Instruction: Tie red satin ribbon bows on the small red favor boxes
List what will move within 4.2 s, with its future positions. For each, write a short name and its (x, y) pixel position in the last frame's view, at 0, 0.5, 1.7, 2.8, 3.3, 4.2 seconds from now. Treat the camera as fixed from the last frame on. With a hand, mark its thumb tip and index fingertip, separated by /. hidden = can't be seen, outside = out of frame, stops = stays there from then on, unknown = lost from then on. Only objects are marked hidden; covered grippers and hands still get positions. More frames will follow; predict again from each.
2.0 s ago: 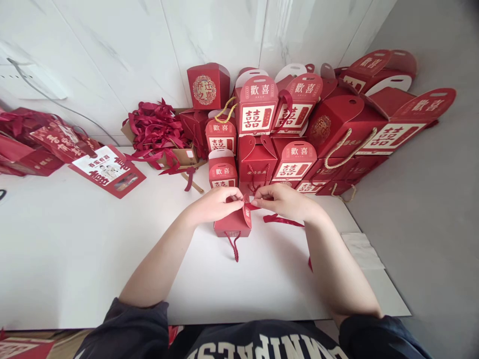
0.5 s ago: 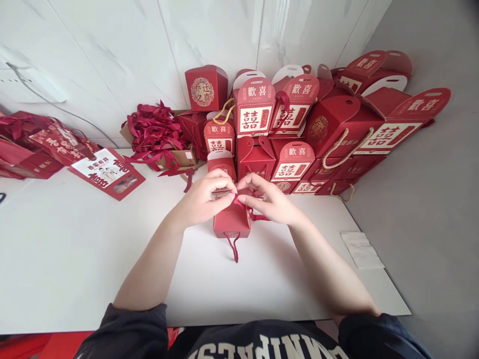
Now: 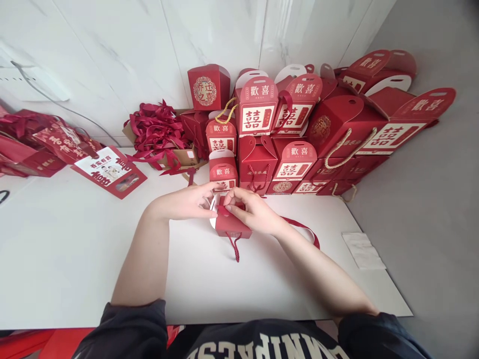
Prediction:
red satin ribbon: (293, 222) (292, 221) (220, 205) (237, 212) (230, 210) (236, 213)
left hand: (220, 216)/(229, 192) (223, 218)/(229, 200) (162, 196)/(156, 202) (218, 219)/(209, 217) (200, 214)/(195, 214) (222, 171)/(217, 150)
right hand: (229, 207)/(227, 209) (227, 204)/(226, 205) (263, 193)/(261, 196) (256, 219)/(258, 212) (267, 204)/(262, 200) (274, 169)/(279, 159)

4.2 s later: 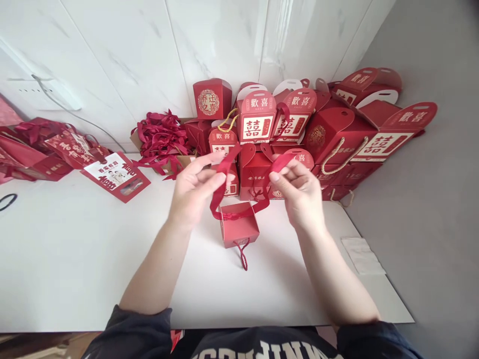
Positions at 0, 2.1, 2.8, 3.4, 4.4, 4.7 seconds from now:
red satin ribbon: (238, 214) (234, 202) (255, 199) (259, 190) (257, 194) (250, 190)
left hand: (225, 175)/(221, 156) (238, 187)/(228, 191) (233, 234)/(249, 188) (246, 236)/(257, 214) (247, 227)/(250, 223) (247, 227)/(251, 221)
right hand: (273, 174)/(278, 165) (251, 352)/(262, 345) (264, 189)/(266, 197) (266, 172)/(271, 185) (263, 174)/(271, 190) (266, 177)/(263, 179)

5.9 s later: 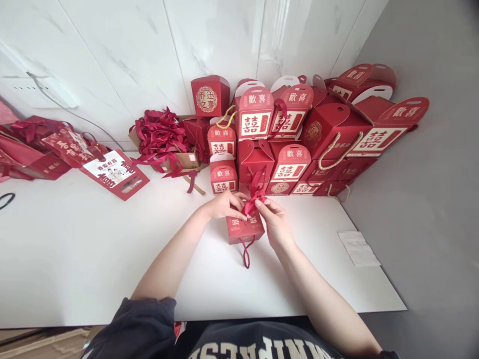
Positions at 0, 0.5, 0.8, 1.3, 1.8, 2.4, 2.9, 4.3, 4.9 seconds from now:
red satin ribbon: (253, 199) (257, 207) (256, 213) (209, 233) (246, 210) (237, 222) (249, 223) (245, 219) (245, 214)
left hand: (247, 221)/(247, 219) (248, 210)/(249, 215) (240, 204)/(236, 213) (244, 215)/(236, 216) (246, 219)/(243, 222) (243, 215)/(247, 217) (243, 212)/(246, 215) (243, 210)/(246, 211) (242, 209)/(245, 210)
right hand: (258, 202)/(255, 203) (270, 207)/(271, 209) (214, 220)/(210, 224) (234, 201)/(232, 205) (257, 210)/(263, 213) (251, 233)/(252, 235) (253, 208)/(247, 209) (252, 211)/(250, 204) (259, 204)/(259, 201)

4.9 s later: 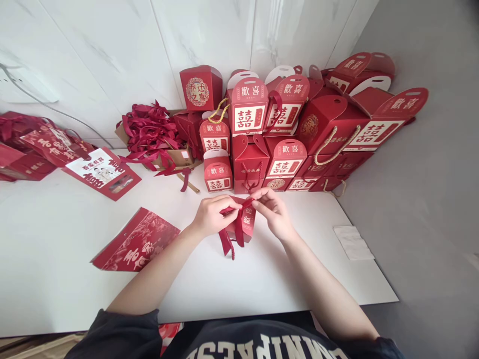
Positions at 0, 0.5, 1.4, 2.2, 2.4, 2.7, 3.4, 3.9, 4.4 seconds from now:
left hand: (236, 208)/(240, 209) (236, 209)/(239, 210) (238, 215)/(241, 206) (233, 207)/(231, 211) (230, 207)/(225, 215) (220, 213)/(219, 220) (230, 214)/(217, 218) (218, 232)/(214, 234) (237, 221)/(238, 226)
right hand: (254, 203)/(253, 200) (281, 201)/(273, 189) (249, 213)/(255, 220) (252, 212)/(257, 218) (256, 214)/(263, 220) (258, 213)/(262, 220) (256, 213)/(262, 220) (262, 209)/(270, 219) (263, 217)/(257, 222)

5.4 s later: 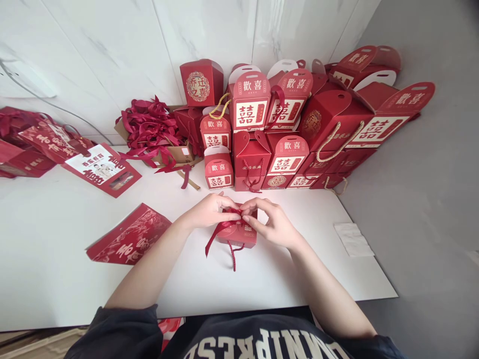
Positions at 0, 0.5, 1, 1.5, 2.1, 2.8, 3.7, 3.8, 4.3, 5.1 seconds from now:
red satin ribbon: (233, 216) (241, 216) (240, 217) (237, 217) (236, 216) (243, 215) (241, 217) stops
left hand: (242, 218)/(241, 217) (240, 216)/(232, 216) (240, 212)/(233, 219) (240, 212)/(232, 221) (242, 210)/(234, 217) (236, 215)/(240, 217) (234, 216)/(230, 218) (233, 217)/(228, 220) (223, 217)/(219, 219) (217, 220)/(232, 223)
right hand: (245, 215)/(241, 212) (247, 209)/(247, 214) (239, 223)/(241, 213) (239, 218)/(243, 215) (248, 221)/(243, 224) (248, 216)/(246, 216) (246, 215)/(244, 217) (248, 215)/(246, 217) (259, 214)/(260, 214) (255, 210)/(254, 219)

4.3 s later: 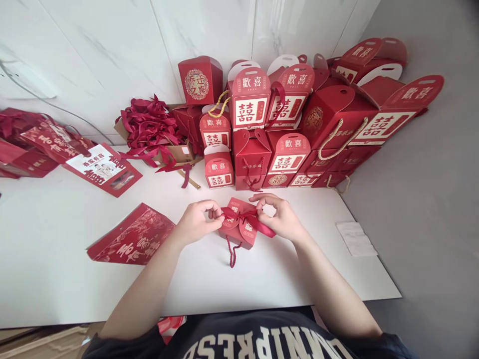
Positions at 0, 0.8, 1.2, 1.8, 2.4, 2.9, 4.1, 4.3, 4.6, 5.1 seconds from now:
left hand: (223, 217)/(219, 218) (217, 220)/(233, 223) (224, 217)/(232, 215) (226, 213)/(233, 211) (237, 219)/(233, 224) (241, 228)/(239, 215) stops
right hand: (260, 214)/(261, 214) (255, 210)/(255, 219) (253, 211)/(248, 220) (251, 210)/(245, 218) (250, 213)/(254, 222) (251, 208)/(262, 219) (263, 213)/(272, 233) (269, 226)/(278, 246) (276, 216)/(271, 219) (252, 215)/(255, 223)

